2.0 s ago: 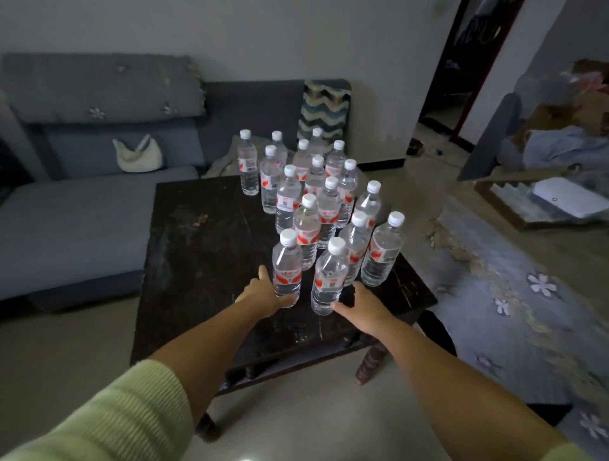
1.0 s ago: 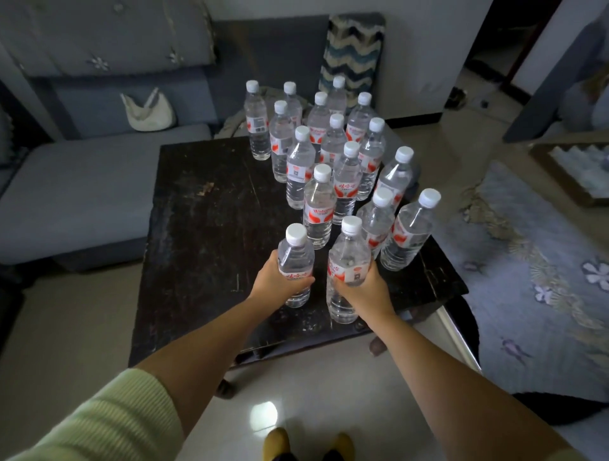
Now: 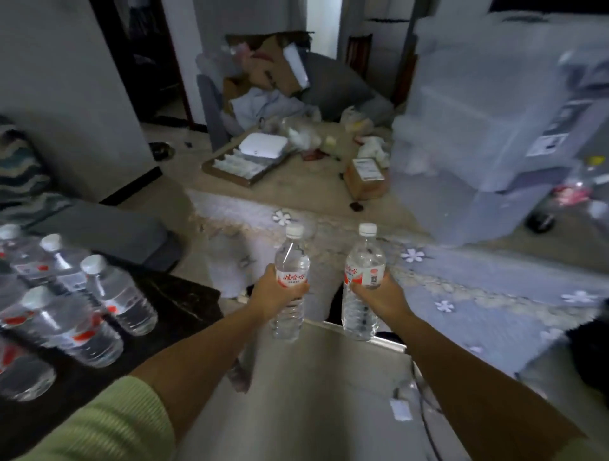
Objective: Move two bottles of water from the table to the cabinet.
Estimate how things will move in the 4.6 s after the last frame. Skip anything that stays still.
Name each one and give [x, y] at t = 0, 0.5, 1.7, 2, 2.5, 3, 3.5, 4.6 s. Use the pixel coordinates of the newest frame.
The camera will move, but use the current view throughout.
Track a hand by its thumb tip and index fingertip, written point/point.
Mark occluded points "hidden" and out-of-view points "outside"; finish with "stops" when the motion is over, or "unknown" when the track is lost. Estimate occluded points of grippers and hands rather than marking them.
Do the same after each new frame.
clear water bottle with red label: [290, 282] [484, 309] hidden hidden hidden hidden hidden hidden
clear water bottle with red label: [364, 282] [589, 368] hidden hidden hidden hidden hidden hidden
left hand: [309, 286]/[292, 274] [508, 326]/[487, 303] unknown
right hand: [350, 285]/[362, 273] [563, 357]/[589, 368] unknown

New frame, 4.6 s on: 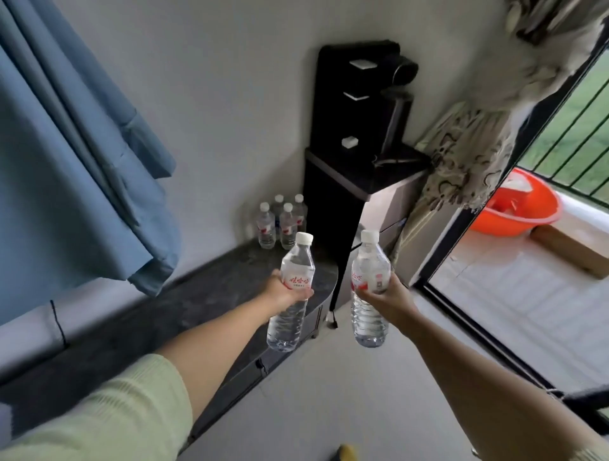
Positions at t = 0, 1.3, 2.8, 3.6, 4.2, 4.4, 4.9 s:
clear water bottle with red label: [293, 291] [277, 233] [293, 205] hidden hidden hidden hidden
clear water bottle with red label: [370, 288] [309, 219] [312, 190] hidden hidden hidden hidden
left hand: [313, 291]/[293, 277] [289, 233]/[273, 231] [251, 197]/[231, 191] outside unknown
right hand: [354, 288]/[366, 280] [303, 234]/[309, 228] [262, 184]/[253, 170] [147, 391]/[87, 391] unknown

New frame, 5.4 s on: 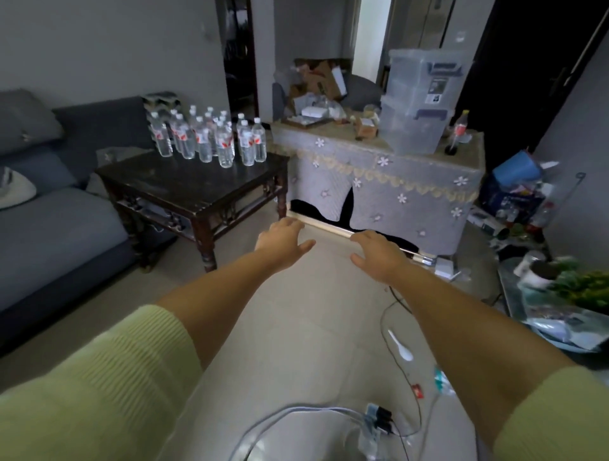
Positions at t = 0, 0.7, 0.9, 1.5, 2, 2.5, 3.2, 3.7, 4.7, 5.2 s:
clear water bottle with red label: [246, 144] [246, 144] [246, 144] [246, 144] [246, 144] [243, 146] [255, 137] [296, 128] [440, 170] [496, 227]
clear water bottle with red label: [259, 141] [259, 141] [259, 141] [259, 141] [259, 141] [256, 138] [278, 132] [325, 128] [459, 189] [470, 249]
left hand: [313, 241]/[301, 226] [290, 172]/[279, 166] [281, 164]/[271, 160] [253, 142]/[244, 138] [254, 143]/[240, 141] [254, 147]/[239, 146] [262, 136]/[252, 137] [300, 130]/[296, 128] [437, 174]/[442, 171] [483, 228]/[505, 231]
right hand: [351, 253]/[352, 235] [323, 177]/[324, 171] [310, 170]/[310, 165] [277, 142]/[278, 139] [270, 144]/[273, 140] [253, 148]/[255, 140] [274, 139]/[277, 136] [321, 133]/[330, 130] [455, 185]/[467, 193] [472, 239]/[479, 258]

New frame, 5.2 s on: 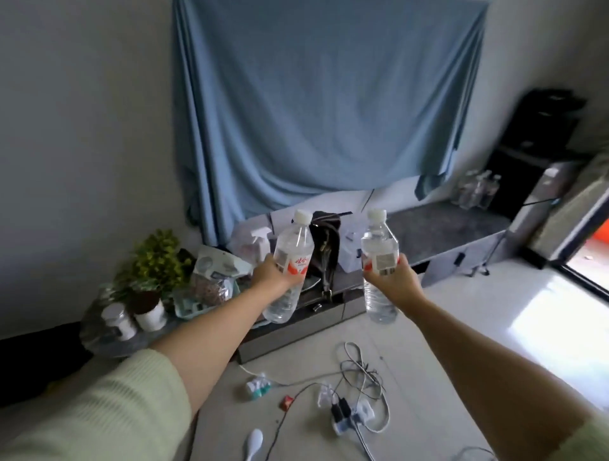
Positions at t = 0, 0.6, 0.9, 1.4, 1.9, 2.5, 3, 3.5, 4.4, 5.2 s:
clear water bottle with red label: [290, 267] [434, 253] [486, 241] [525, 220] [520, 186] [555, 177] [539, 178] [511, 185] [495, 202] [501, 196]
clear water bottle with red label: [380, 267] [529, 289] [587, 272] outside [600, 203] outside [583, 178] [541, 182] [512, 203] [520, 192]
left hand: [306, 275]/[285, 263] [447, 267]/[434, 256] [501, 252]/[492, 242] [538, 229]/[528, 223] [533, 191]/[521, 188] [568, 182]/[553, 179] [552, 180]/[535, 180] [520, 188]/[508, 185] [503, 203]/[488, 202] [524, 152]/[506, 150]
right hand: [362, 269]/[381, 260] [506, 282]/[526, 285] [565, 263]/[582, 268] [595, 234]/[606, 239] [584, 197]/[595, 201] [604, 177]/[607, 182] [574, 176]/[577, 180] [535, 184]/[539, 182] [505, 204]/[512, 204] [530, 148]/[533, 143]

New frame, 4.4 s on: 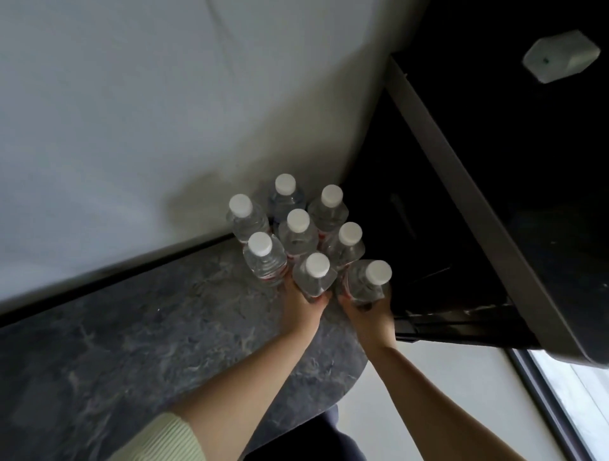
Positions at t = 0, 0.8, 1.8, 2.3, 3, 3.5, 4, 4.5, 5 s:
clear water bottle with red label: [366, 283] [374, 293] [374, 293] [374, 293] hidden hidden hidden hidden hidden
left hand: [332, 290]/[301, 268] [360, 185]/[293, 121] unknown
right hand: [338, 295]/[375, 274] [391, 189]/[463, 101] unknown

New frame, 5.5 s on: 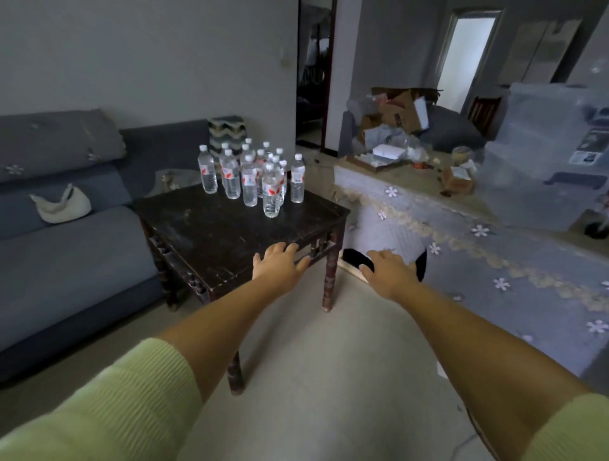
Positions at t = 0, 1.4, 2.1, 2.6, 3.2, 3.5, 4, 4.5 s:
clear water bottle with red label: [271, 191] [271, 190] [272, 192] [285, 188] [337, 156] [376, 160] [452, 187] [590, 261]
clear water bottle with red label: [298, 179] [298, 179] [296, 176] [314, 171] [375, 156] [419, 167] [505, 213] outside
left hand: [307, 256]/[295, 243] [280, 188]/[259, 186] [281, 195]/[268, 189] [294, 186]/[280, 186] [345, 159]/[336, 158] [384, 162]/[377, 160] [459, 189]/[455, 186] [590, 265]/[589, 259]
right hand: [364, 265]/[368, 255] [308, 187]/[311, 182] [289, 186]/[296, 179] [307, 179]/[313, 174] [367, 162]/[377, 160] [409, 171]/[426, 171] [492, 213]/[522, 220] outside

